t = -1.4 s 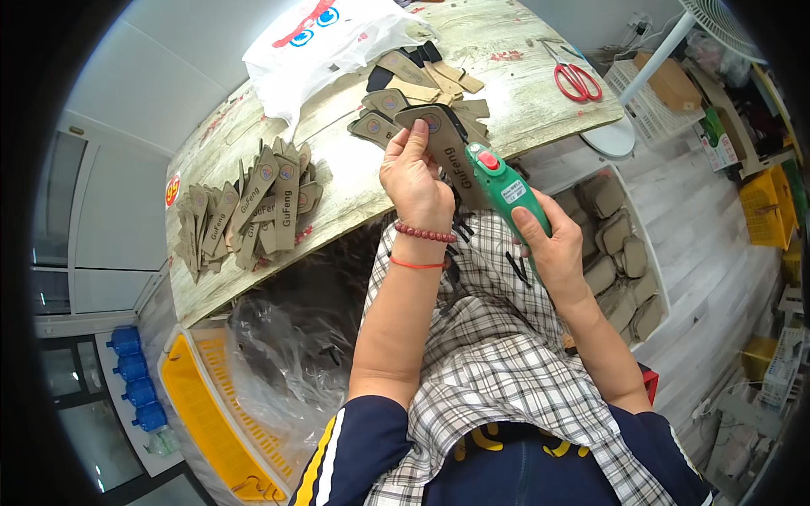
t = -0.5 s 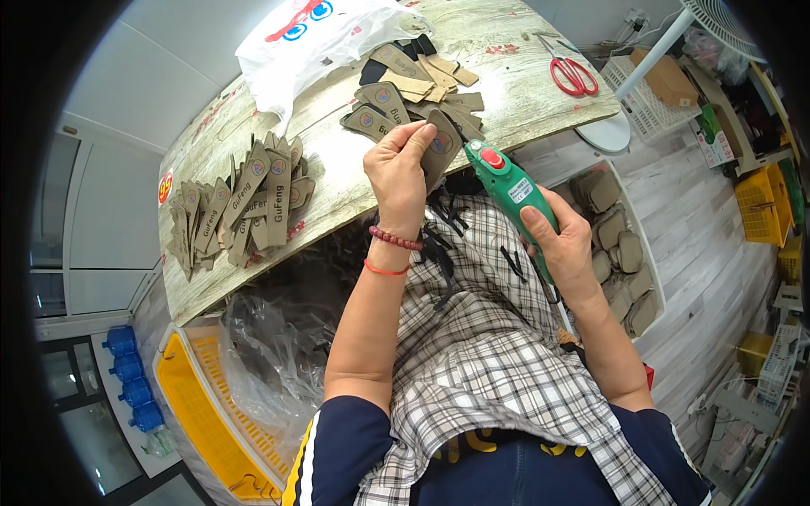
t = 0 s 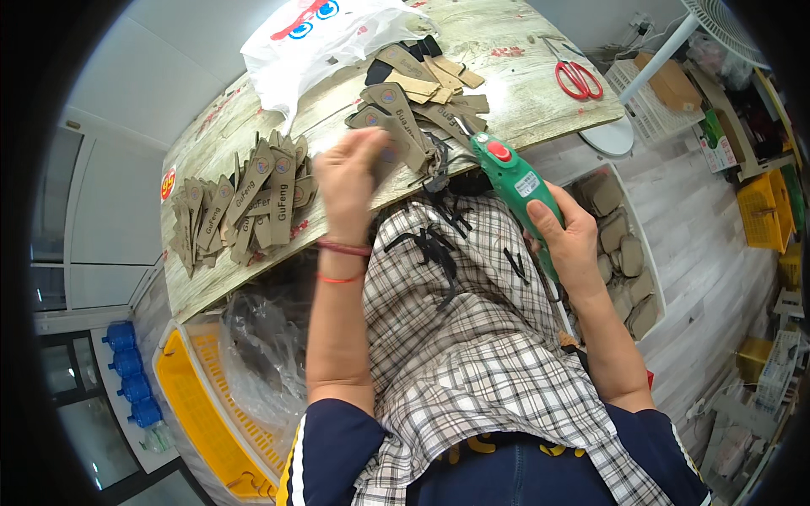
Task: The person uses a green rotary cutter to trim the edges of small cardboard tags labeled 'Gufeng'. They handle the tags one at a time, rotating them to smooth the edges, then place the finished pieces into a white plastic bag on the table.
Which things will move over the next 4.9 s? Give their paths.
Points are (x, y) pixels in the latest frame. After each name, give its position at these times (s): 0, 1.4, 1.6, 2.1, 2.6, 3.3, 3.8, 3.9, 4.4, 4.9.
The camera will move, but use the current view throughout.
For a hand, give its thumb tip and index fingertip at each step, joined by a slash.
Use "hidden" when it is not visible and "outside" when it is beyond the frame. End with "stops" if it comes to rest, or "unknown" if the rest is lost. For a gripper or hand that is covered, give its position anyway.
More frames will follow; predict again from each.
green electric rotary cutter: (520, 183) (510, 200) (517, 200) (520, 199) (515, 201) (518, 204) (523, 199) (523, 202) (513, 196) (524, 200)
brown GuFeng tag: (377, 162) (281, 197) (281, 197) (281, 197) (281, 197) (281, 197) hidden hidden hidden hidden
brown GuFeng tag: (404, 121) (449, 162) (461, 169) (450, 188) (431, 193) (276, 161) (284, 200) stops
brown GuFeng tag: hidden (395, 109) (395, 109) (395, 109) (395, 109) (395, 109) (395, 109) (389, 120) (429, 143) (467, 179)
left hand: (381, 134)/(383, 130) (414, 127)/(412, 124) (430, 133)/(432, 131) (441, 148)/(444, 147) (442, 152)/(446, 148) (276, 134)/(281, 122) (403, 105)/(372, 81) (405, 108)/(382, 87) (403, 119)/(405, 117) (441, 140)/(446, 139)
right hand: (530, 201)/(526, 184) (517, 220)/(521, 200) (524, 221)/(526, 200) (529, 219)/(527, 199) (525, 224)/(524, 204) (530, 223)/(528, 204) (536, 216)/(534, 201) (534, 218)/(531, 204) (521, 216)/(526, 194) (532, 222)/(532, 202)

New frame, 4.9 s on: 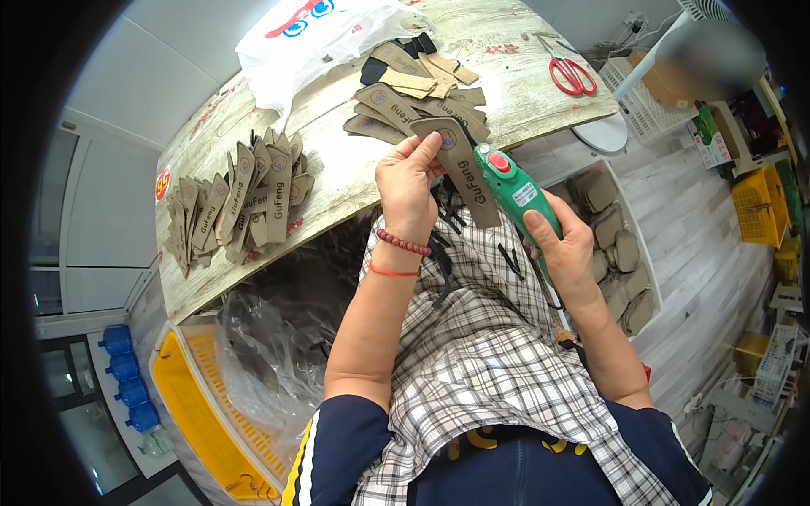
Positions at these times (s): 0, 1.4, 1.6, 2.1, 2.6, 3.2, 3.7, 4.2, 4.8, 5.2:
green electric rotary cutter: (519, 192) (507, 205) (501, 210) (504, 200) (516, 202) (513, 191) (499, 187) (507, 190) (500, 199) (503, 187)
brown GuFeng tag: (463, 170) (432, 174) (443, 176) (461, 194) (232, 171) (236, 191) stops
brown GuFeng tag: (392, 108) (392, 108) (392, 108) (392, 108) (392, 108) (399, 107) (429, 151) (445, 187) (419, 177) (345, 168)
left hand: (435, 134)/(441, 133) (418, 143)/(406, 137) (427, 150)/(412, 144) (442, 163)/(437, 152) (229, 148)/(210, 141) (389, 87)/(379, 86) (398, 116)/(397, 118) (424, 143)/(422, 143) (415, 148)/(419, 141) (336, 145)/(340, 138)
right hand: (527, 215)/(527, 195) (514, 224)/(516, 206) (509, 229)/(514, 210) (512, 218)/(514, 200) (527, 219)/(525, 202) (520, 206)/(522, 190) (507, 207)/(510, 187) (516, 212)/(517, 191) (509, 222)/(511, 196) (513, 209)/(512, 185)

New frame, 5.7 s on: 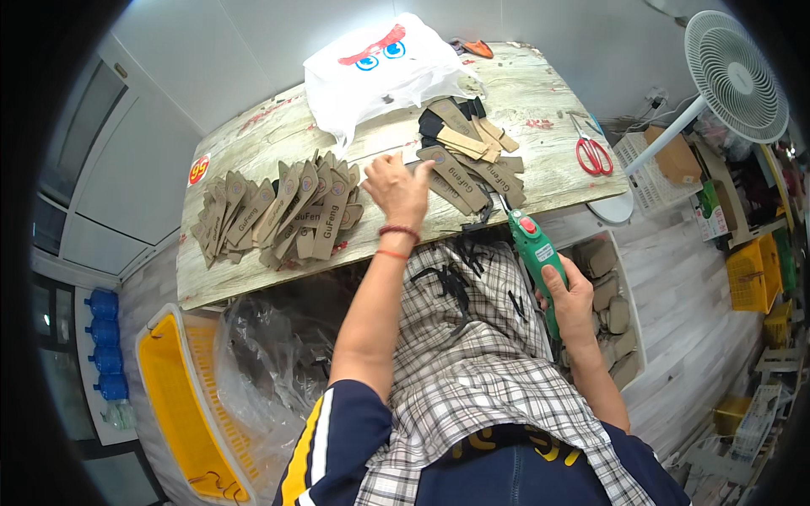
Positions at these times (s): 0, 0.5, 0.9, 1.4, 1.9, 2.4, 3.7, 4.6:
green electric rotary cutter: (539, 252) (534, 245) (530, 238) (543, 240) (536, 247) (537, 242) (522, 249) (531, 254)
brown GuFeng tag: (456, 177) (469, 184) (486, 192) (503, 217) (479, 209) (423, 198) (338, 216) (338, 216)
brown GuFeng tag: (445, 190) (445, 190) (445, 190) (445, 190) (445, 190) (445, 190) (483, 205) (482, 221)
left hand: (428, 165)/(399, 158) (452, 157)/(442, 158) (463, 164)/(461, 165) (488, 189)/(488, 190) (478, 188)/(482, 184) (421, 177)/(426, 176) (455, 184)/(457, 182) (471, 196)/(476, 196)
right hand: (547, 266)/(543, 255) (539, 257)/(537, 247) (536, 253)/(535, 241) (549, 256)/(546, 244) (544, 263)/(541, 249) (545, 258)/(541, 245) (527, 263)/(529, 249) (538, 269)/(536, 256)

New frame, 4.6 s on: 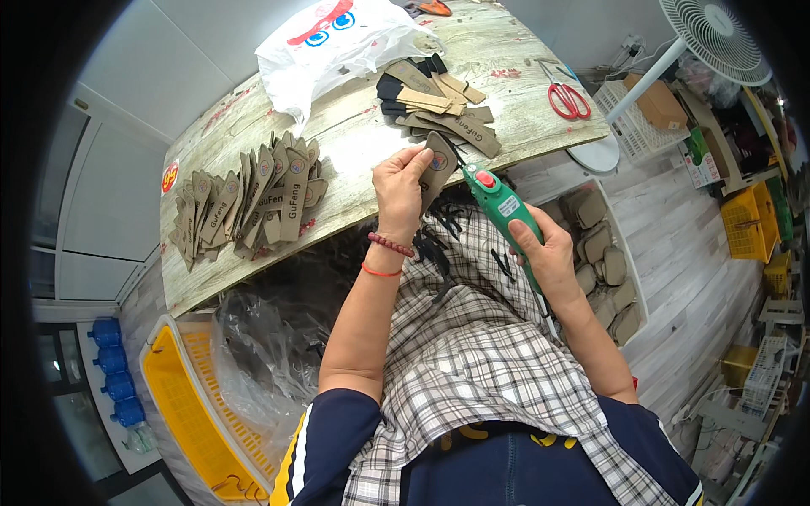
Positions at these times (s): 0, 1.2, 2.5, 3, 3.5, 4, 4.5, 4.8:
green electric rotary cutter: (504, 206) (504, 205) (510, 231) (509, 226) (509, 210) (533, 219) stops
brown GuFeng tag: (433, 175) (435, 187) (414, 142) (425, 150) (350, 147) (245, 180) stops
bunch of brown GuFeng tags: hidden (414, 79) (414, 79) (414, 79) (414, 79) (414, 79) (401, 75) (352, 97)
left hand: (431, 152)/(436, 151) (435, 157)/(439, 153) (442, 177)/(436, 170) (451, 184)/(448, 178) (378, 170)/(372, 164) (420, 110)/(411, 95) (419, 93)/(423, 90) (328, 116)/(316, 116)
right hand: (513, 222)/(511, 208) (512, 221)/(511, 208) (518, 247)/(519, 232) (516, 241)/(516, 227) (516, 224)/(514, 213) (541, 231)/(536, 222) stops

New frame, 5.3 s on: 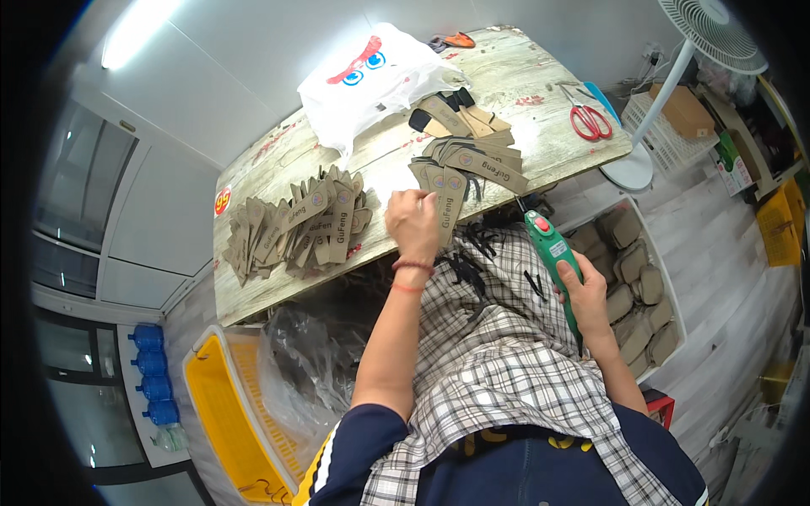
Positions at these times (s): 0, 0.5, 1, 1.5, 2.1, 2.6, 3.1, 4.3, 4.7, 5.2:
green electric rotary cutter: (554, 249) (525, 235) (530, 237) (538, 231) (539, 237) (544, 236) (541, 241) (536, 232) (540, 234) (512, 232)
brown GuFeng tag: (448, 206) (441, 202) (482, 204) (498, 219) (483, 213) (477, 215) (456, 206) (370, 203) (343, 222) (343, 222)
brown GuFeng tag: hidden hidden (425, 197) (425, 197) (425, 197) (425, 197) (425, 197) (425, 197) (445, 193) (442, 204)
left hand: (434, 198)/(424, 199) (426, 178)/(421, 179) (454, 181)/(450, 182) (479, 194)/(478, 194) (479, 197)/(479, 192) (483, 201)/(486, 200) (476, 197)/(471, 196) (363, 181)/(356, 179) (448, 181)/(433, 185) (424, 180)/(422, 178)
right hand: (561, 263)/(559, 252) (533, 251)/(535, 237) (535, 252)/(538, 238) (544, 246)/(545, 235) (547, 252)/(546, 239) (552, 251)/(549, 239) (550, 257)/(550, 241) (540, 248)/(542, 235) (545, 248)/(548, 238) (519, 245)/(523, 233)

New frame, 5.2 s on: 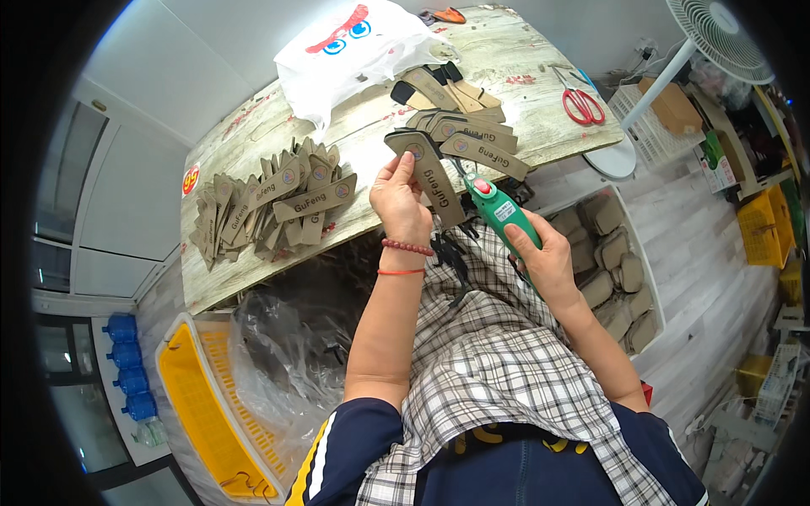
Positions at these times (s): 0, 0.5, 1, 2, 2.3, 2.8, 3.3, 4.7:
green electric rotary cutter: (501, 213) (518, 209) (522, 213) (530, 214) (536, 207) (539, 233) (528, 248) (528, 232)
brown GuFeng tag: (432, 178) (473, 189) (455, 188) (437, 179) (443, 163) (469, 212) (431, 180) (267, 180)
left hand: (405, 154)/(403, 152) (454, 167)/(452, 168) (449, 168)/(448, 162) (453, 168)/(452, 168) (442, 151)/(444, 155) (427, 209)/(428, 206) (445, 202)/(445, 198) (296, 160)/(300, 164)
right hand: (509, 227)/(512, 214) (524, 226)/(525, 213) (530, 229)/(529, 216) (540, 233)/(537, 216) (546, 225)/(540, 212) (546, 249)/(543, 232) (536, 264)/(540, 247) (536, 247)/(534, 233)

